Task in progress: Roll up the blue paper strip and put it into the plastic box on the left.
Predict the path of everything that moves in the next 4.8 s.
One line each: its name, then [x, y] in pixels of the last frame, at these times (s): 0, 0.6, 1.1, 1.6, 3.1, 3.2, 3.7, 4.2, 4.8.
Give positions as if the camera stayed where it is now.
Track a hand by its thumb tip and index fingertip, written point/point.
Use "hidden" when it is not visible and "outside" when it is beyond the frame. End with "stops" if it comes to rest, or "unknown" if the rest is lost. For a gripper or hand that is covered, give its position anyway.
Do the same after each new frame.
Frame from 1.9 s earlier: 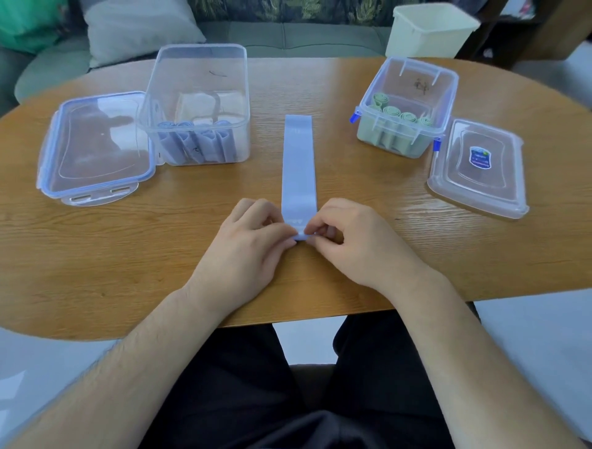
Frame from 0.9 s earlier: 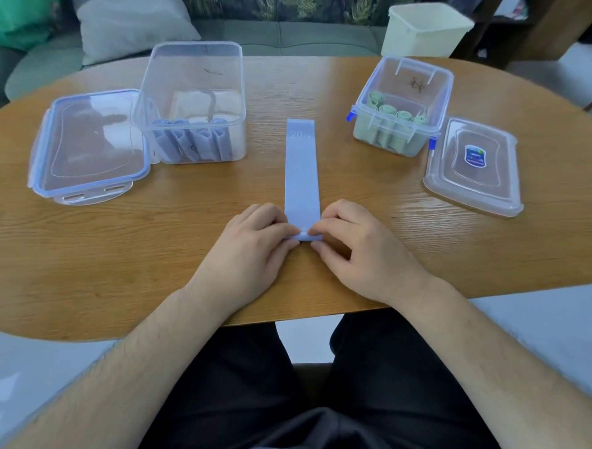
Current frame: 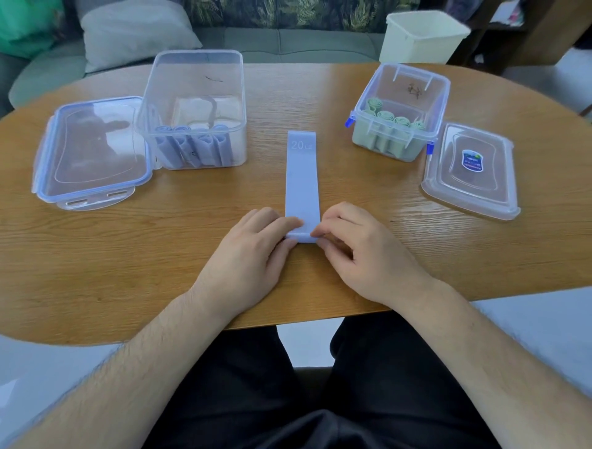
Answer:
blue paper strip: [302, 189] [303, 183] [304, 194] [302, 199] [302, 209] [302, 209] [303, 216] [304, 220] [304, 230]
left hand: [291, 237]/[296, 225] [293, 236]/[297, 219] [293, 235]/[298, 232] [294, 237]/[298, 236] [298, 240]/[299, 232] [300, 245]/[298, 235] [299, 243]/[301, 232] [305, 243]/[298, 237] [305, 250]/[296, 234]
right hand: [323, 236]/[316, 233] [324, 232]/[314, 217] [322, 239]/[319, 234] [322, 241]/[318, 235] [316, 241]/[316, 235] [317, 238]/[315, 232] [319, 244]/[320, 239] stops

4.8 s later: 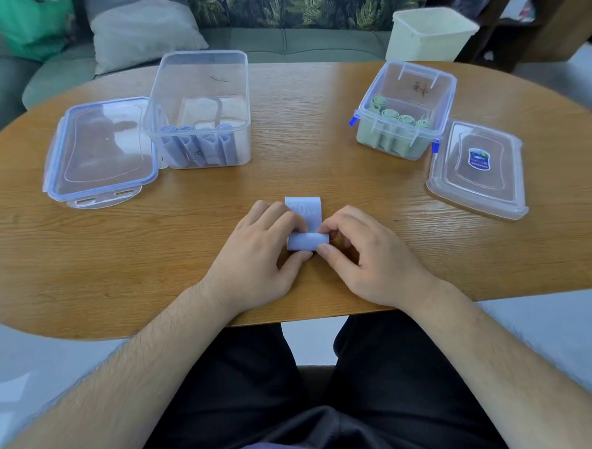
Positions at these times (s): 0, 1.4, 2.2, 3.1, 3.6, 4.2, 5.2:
blue paper strip: [307, 229] [309, 234] [302, 236] [302, 239] [301, 228] [300, 223] [270, 199]
left hand: [308, 249]/[299, 233] [310, 244]/[303, 223] [319, 253]/[303, 225] [325, 249]/[317, 218] [313, 232]/[304, 220] [305, 220]/[309, 215] [270, 208]/[277, 181]
right hand: [322, 244]/[322, 233] [325, 236]/[322, 224] [324, 211]/[314, 219] [308, 224]/[295, 221] [315, 222]/[310, 226] [313, 227]/[307, 220] [291, 196]/[280, 186]

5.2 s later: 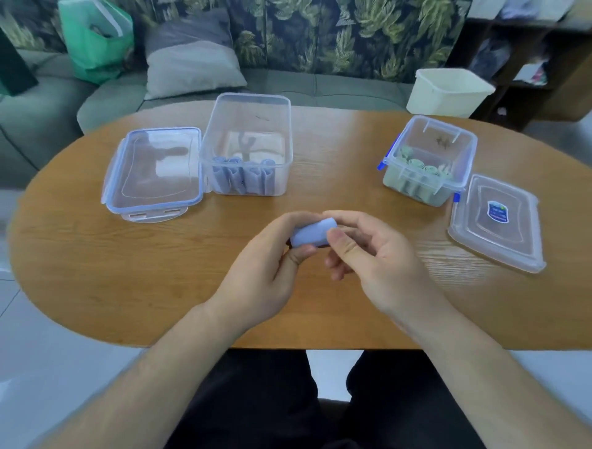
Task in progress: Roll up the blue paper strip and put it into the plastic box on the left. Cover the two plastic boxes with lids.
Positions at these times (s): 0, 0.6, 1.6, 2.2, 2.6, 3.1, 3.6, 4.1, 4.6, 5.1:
blue paper strip: [313, 232] [279, 141] hidden hidden hidden hidden hidden hidden hidden hidden
large clear lid with blue rim: [155, 171] [155, 171] [155, 171] [155, 171] [155, 171] [155, 171] [145, 167] [150, 122] [248, 119] [247, 126]
left hand: [313, 241]/[322, 218] [273, 188]/[259, 158] [267, 175]/[266, 160] [269, 179]/[265, 160] [236, 165]/[237, 145] [137, 165]/[152, 180] [106, 189]/[114, 195] [88, 142]/[94, 154] [209, 125]/[190, 125] [210, 133]/[192, 132]
right hand: [332, 232]/[322, 221] [285, 136]/[281, 124] [276, 158]/[274, 156] [275, 155]/[272, 157] [256, 116]/[265, 131] [160, 162]/[167, 180] [158, 189]/[179, 177] [190, 142]/[210, 114] [274, 130]/[295, 128] [278, 135]/[295, 132]

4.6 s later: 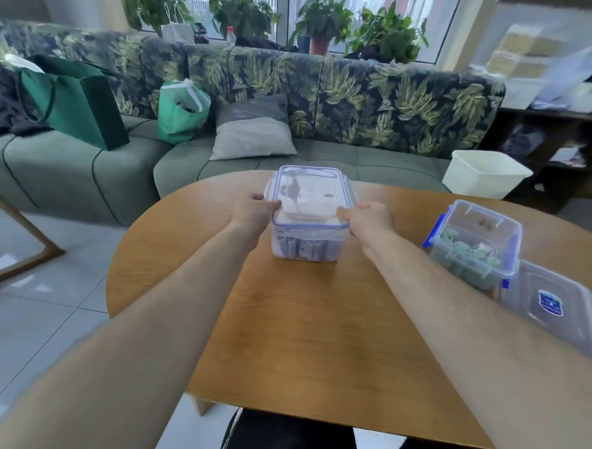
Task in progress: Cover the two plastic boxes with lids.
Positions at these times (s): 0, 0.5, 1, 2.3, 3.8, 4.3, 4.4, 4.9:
small clear lid with blue label: [550, 304] [550, 304] [550, 304] [550, 304] [550, 304] [543, 308] [556, 314] [504, 235]
left hand: [280, 199]/[262, 197] [279, 206]/[262, 202] [271, 212]/[273, 211] [316, 178]/[312, 170] [472, 223]/[476, 240] [555, 315]/[533, 297] [562, 315]/[546, 291] [489, 230]/[482, 212]
right hand: [335, 209]/[351, 207] [338, 213]/[353, 212] [329, 211]/[345, 213] [298, 238]/[302, 207] [488, 226]/[479, 236] [583, 334]/outside outside [547, 253]/[540, 259]

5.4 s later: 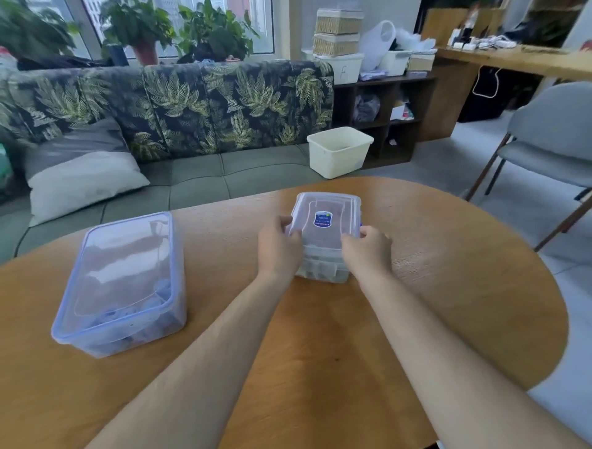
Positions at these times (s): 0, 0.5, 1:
left hand: [293, 230]/[294, 220] [294, 234]/[292, 223] [300, 232]/[286, 243]
right hand: [349, 240]/[345, 242] [349, 241]/[353, 239] [348, 245]/[361, 248]

